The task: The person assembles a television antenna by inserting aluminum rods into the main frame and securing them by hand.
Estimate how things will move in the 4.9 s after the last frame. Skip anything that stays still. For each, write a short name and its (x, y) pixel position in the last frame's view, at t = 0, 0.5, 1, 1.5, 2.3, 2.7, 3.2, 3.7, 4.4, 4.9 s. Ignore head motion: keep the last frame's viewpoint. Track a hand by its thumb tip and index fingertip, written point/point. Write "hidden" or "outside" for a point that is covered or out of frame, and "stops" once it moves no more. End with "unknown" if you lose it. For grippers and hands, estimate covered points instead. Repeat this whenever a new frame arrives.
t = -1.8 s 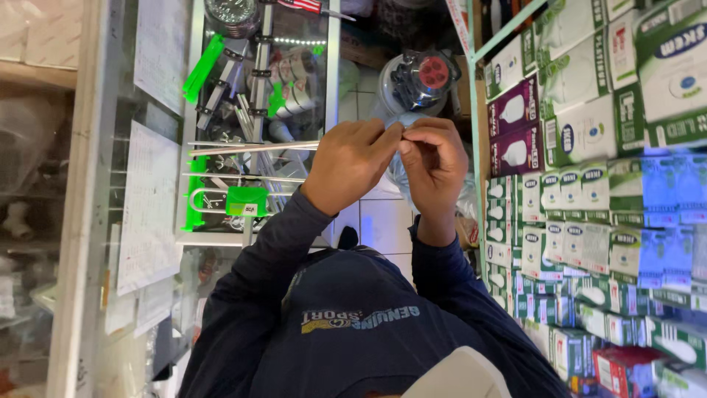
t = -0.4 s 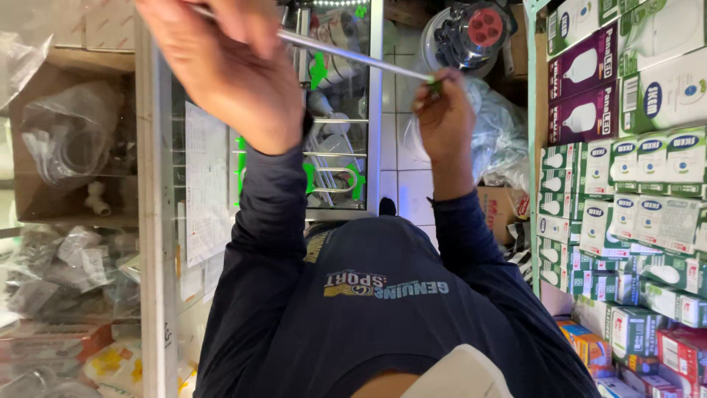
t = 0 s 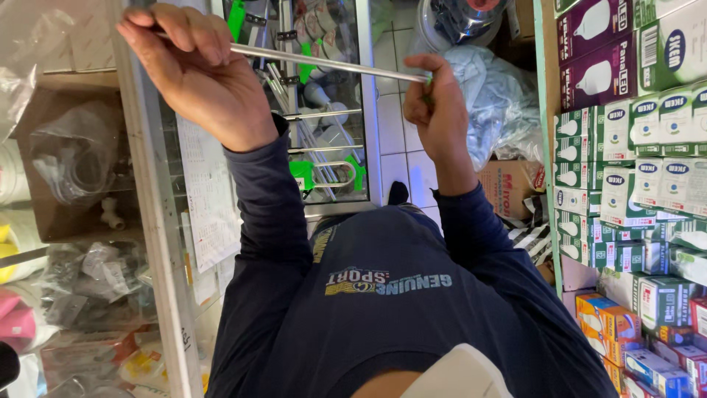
aluminum rod: (287, 56) (320, 115) (320, 119) (317, 121) (315, 119) (316, 118) (293, 119) (220, 153) (215, 127) (221, 125)
small green end cap: (428, 78) (423, 90) (419, 102) hidden hidden hidden hidden hidden hidden hidden
left hand: (128, 38)/(154, 26) (412, 103)/(416, 70) (409, 115)/(411, 97) (410, 126)/(401, 122) (415, 135)/(406, 130) (417, 136)/(404, 132) (379, 135)/(364, 129) (299, 161)/(286, 152) (298, 138)/(283, 126) (303, 135)/(287, 123)
right hand: (442, 71)/(413, 70) (426, 96)/(421, 89) (424, 107)/(424, 101) (416, 113)/(415, 118) (417, 121)/(423, 132) (419, 121)/(425, 132) (447, 71)/(441, 84) (367, 42)/(362, 28) (330, 32)/(326, 23) (333, 27)/(332, 22)

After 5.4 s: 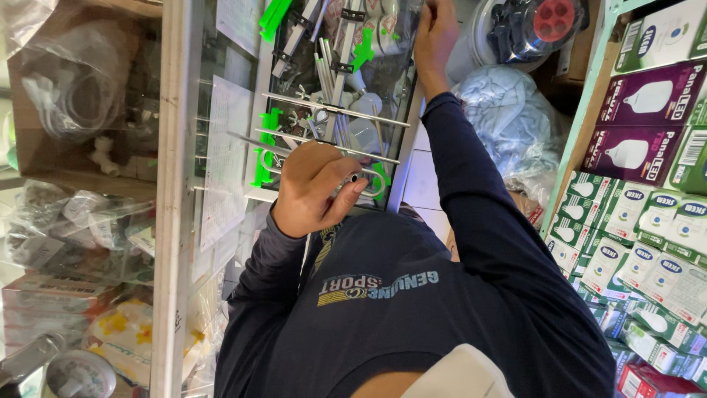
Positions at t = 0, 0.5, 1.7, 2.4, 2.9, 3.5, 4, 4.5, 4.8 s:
aluminum rod: (285, 153) (281, 154) (283, 158) (283, 158) (318, 158) (390, 117) (394, 96) (390, 91) (392, 86)
small green end cap: hidden (427, 14) (424, 17) (421, 5) (414, 23) hidden hidden hidden hidden
left hand: (366, 181)/(356, 167) (363, 178)/(352, 166) (361, 181)/(354, 168) (364, 182)/(354, 168) (390, 215)/(374, 210) (437, 236)/(438, 226) (344, 91)/(329, 82) (341, 81)/(332, 80) (342, 81)/(335, 83)
right hand: (425, 8)/(430, 3) (418, 10)/outside (417, 21)/(424, 10) (407, 25)/(407, 19) (413, 37)/(419, 16) (414, 162)/(401, 136) (437, 121)/(427, 107) (437, 117)/(423, 102) (441, 101)/(427, 90)

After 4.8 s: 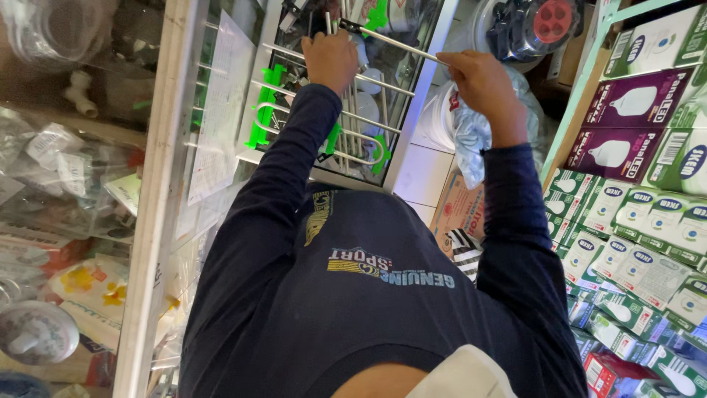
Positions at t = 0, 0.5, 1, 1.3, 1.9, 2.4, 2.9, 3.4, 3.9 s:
right hand: (451, 69)/(439, 56) (446, 63)/(438, 53) (441, 60)/(437, 54) (438, 62)/(439, 58) (451, 65)/(455, 66) (440, 63)/(443, 59) (441, 56)/(445, 55) (436, 57)/(444, 61) (435, 52)/(448, 57)

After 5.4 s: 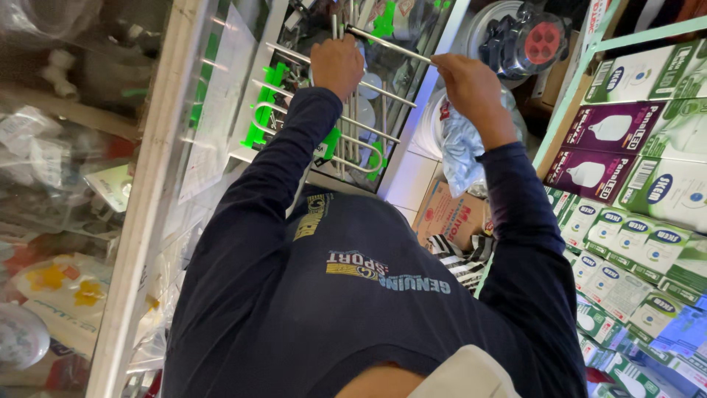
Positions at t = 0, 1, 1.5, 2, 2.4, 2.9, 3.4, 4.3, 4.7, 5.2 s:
aluminum rod: (397, 49) (402, 57) (417, 79) (444, 101) (511, 128) (511, 179) (497, 148) (485, 170) (470, 156) (460, 104)
TV antenna frame with green box: (355, 31) (360, 32) (373, 47) (411, 69) (505, 100) (558, 102) (573, 69) (554, 82) (518, 90) (525, 50)
left hand: (357, 48)/(349, 49) (361, 53)/(349, 48) (371, 65)/(358, 61) (410, 96)/(391, 94) (482, 120)/(467, 117) (533, 112)/(525, 108) (563, 95)/(569, 70) (473, 136)/(498, 37) (509, 79)/(520, 67) (510, 33)/(550, 7)
right hand: (440, 66)/(435, 60) (441, 82)/(441, 76) (454, 110)/(457, 102) (468, 128)/(479, 95) (509, 159)/(503, 111) (578, 101)/(530, 83) (579, 59)/(536, 55) (580, 78)/(543, 65) (529, 110)/(500, 91) (444, 182)/(435, 152)

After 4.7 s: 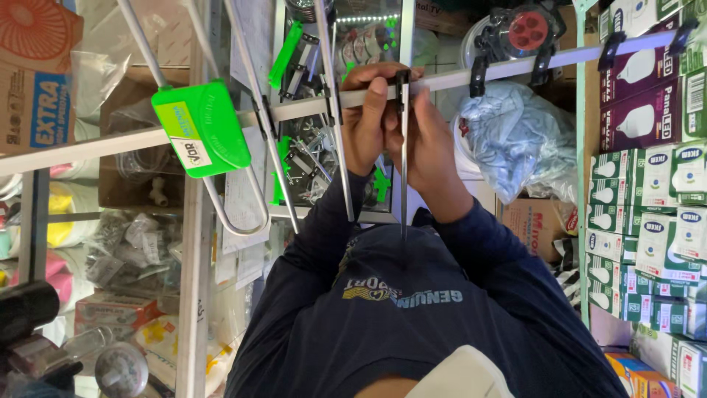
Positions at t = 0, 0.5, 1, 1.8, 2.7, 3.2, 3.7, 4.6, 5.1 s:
aluminum rod: (404, 149) (381, 116) (385, 118) (371, 119) (368, 124) (392, 118) (352, 65) (345, 75) (351, 74)
TV antenna frame with green box: (402, 87) (359, 64) (365, 66) (331, 71) (328, 82) (387, 122) (347, 65) (332, 76) (333, 80)
left hand: (379, 85)/(386, 74) (341, 61)/(356, 35) (347, 65)/(361, 50) (316, 67)/(316, 56) (316, 83)/(311, 73) (377, 108)/(377, 90) (327, 61)/(354, 41) (310, 60)/(342, 46) (316, 62)/(347, 51)
right hand: (428, 97)/(400, 94) (397, 178)/(383, 159) (403, 178)/(382, 171) (398, 169)/(392, 143) (403, 169)/(382, 163) (408, 138)/(395, 157) (392, 153)/(379, 152) (371, 156)/(359, 169) (373, 151)/(363, 167)

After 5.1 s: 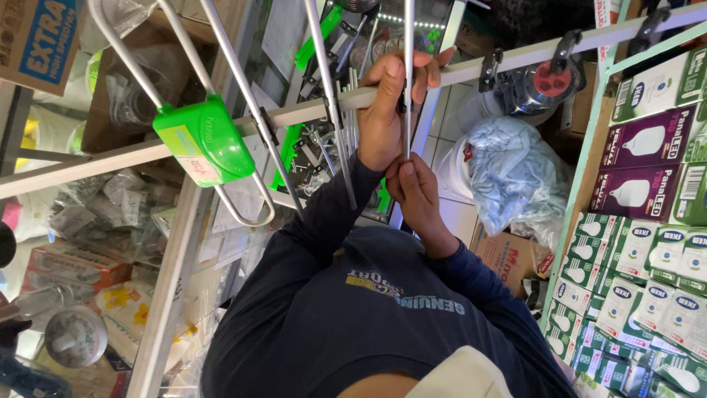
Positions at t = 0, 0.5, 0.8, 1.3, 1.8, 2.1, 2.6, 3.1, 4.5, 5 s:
aluminum rod: (408, 83) (398, 84) (370, 100) (288, 106) (284, 99) (284, 102) (281, 103) (342, 104) (407, 118) (377, 120)
TV antenna frame with green box: (404, 87) (396, 86) (369, 87) (268, 91) (265, 83) (266, 87) (267, 90) (338, 100) (404, 126) (375, 117)
left hand: (394, 66)/(428, 64) (383, 65)/(416, 69) (363, 70)/(372, 70) (259, 71)/(268, 75) (254, 66)/(262, 69) (253, 69)/(262, 72) (255, 73)/(264, 79) (325, 87)/(338, 79) (348, 165)/(349, 150) (366, 250)/(355, 237)
right hand: (408, 164)/(392, 176) (397, 162)/(386, 179) (394, 170)/(384, 184) (405, 171)/(405, 168) (388, 179)/(391, 159) (390, 180)/(396, 158) (391, 180)/(399, 157) (372, 162)/(359, 145) (421, 120)/(399, 125) (389, 113)/(369, 119)

